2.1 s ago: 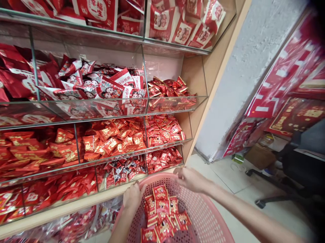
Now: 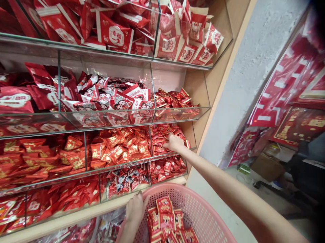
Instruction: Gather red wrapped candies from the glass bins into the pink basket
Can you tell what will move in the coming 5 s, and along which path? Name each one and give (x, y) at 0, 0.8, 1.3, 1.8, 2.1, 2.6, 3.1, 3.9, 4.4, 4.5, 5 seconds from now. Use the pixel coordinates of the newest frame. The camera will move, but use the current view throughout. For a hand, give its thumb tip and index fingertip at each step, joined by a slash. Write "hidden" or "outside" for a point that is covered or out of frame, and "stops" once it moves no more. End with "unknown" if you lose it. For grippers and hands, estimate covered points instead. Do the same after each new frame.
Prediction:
pink plastic basket: (175, 224) (175, 225) (177, 232) (177, 240) (180, 242) (179, 241) (177, 235) (175, 223) (175, 221) (175, 221) (174, 219)
red wrapped candy packets: hidden (168, 144) (171, 139) (153, 233) (146, 241) (144, 242) (148, 236) stops
right hand: (164, 146)/(169, 138) (159, 146)/(166, 140) (166, 140)/(171, 141) outside/(152, 223) outside/(145, 228) (143, 238)/(145, 223) unknown

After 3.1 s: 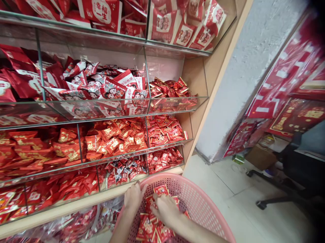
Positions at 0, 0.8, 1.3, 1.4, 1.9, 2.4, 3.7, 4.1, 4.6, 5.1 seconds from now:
pink plastic basket: (173, 219) (171, 208) (171, 207) (171, 206) (170, 205) (171, 204) (170, 202) (170, 203) (170, 204) (171, 205)

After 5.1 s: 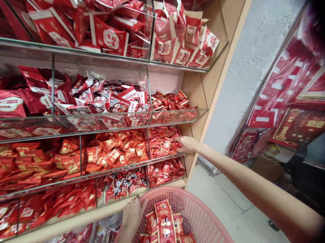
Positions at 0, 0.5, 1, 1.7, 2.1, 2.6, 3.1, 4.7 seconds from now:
pink plastic basket: (174, 225) (174, 229) outside outside outside outside outside (174, 239)
red wrapped candy packets: (177, 144) (178, 143) (191, 170) (180, 216) (179, 217) (180, 218) (185, 226) (185, 220)
right hand: (178, 150)/(174, 142) (177, 148)/(176, 143) (188, 172)/(186, 161) (179, 210)/(182, 217) (175, 212)/(178, 218) (180, 212)/(184, 217) (182, 218)/(184, 222) (188, 213)/(189, 215)

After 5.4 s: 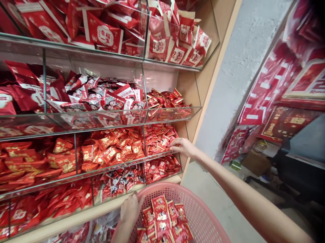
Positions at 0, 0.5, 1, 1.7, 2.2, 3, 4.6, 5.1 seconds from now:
pink plastic basket: (170, 222) (169, 220) (169, 219) (170, 221) (172, 229) (173, 238) (171, 230) (171, 225)
red wrapped candy packets: hidden hidden (168, 141) (167, 143) (169, 143) (162, 176) (141, 225) (140, 225)
right hand: (170, 148)/(169, 148) (170, 146)/(170, 149) (169, 138)/(170, 140) (168, 139)/(170, 142) (167, 143)/(171, 145) (169, 171)/(170, 174) (144, 214)/(135, 208) (158, 156)/(155, 153)

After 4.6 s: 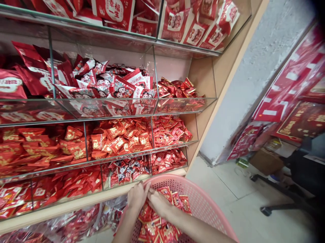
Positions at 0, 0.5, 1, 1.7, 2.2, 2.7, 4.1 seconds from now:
pink plastic basket: (175, 218) (175, 214) (174, 209) stops
right hand: (149, 201)/(141, 195) (166, 148)/(163, 145) (157, 143)/(165, 134) (155, 144)/(162, 133) (157, 138)/(164, 133) (156, 139)/(164, 132) (168, 137)/(165, 131)

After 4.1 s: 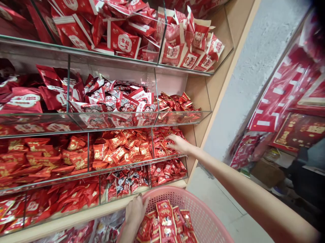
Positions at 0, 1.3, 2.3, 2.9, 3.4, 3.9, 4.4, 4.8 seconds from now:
pink plastic basket: (175, 225) (178, 235) (178, 237) (178, 237) (178, 238) (177, 235) (176, 229) (176, 227)
red wrapped candy packets: (168, 143) (160, 223) (158, 218) (159, 217) (158, 217) (156, 216) (155, 215) (156, 214)
right hand: (168, 147)/(165, 141) (160, 212)/(162, 217) (158, 211)/(164, 214) (160, 210)/(165, 213) (157, 211)/(161, 211) (156, 221)/(152, 209) (157, 227)/(153, 215) (180, 162)/(176, 156)

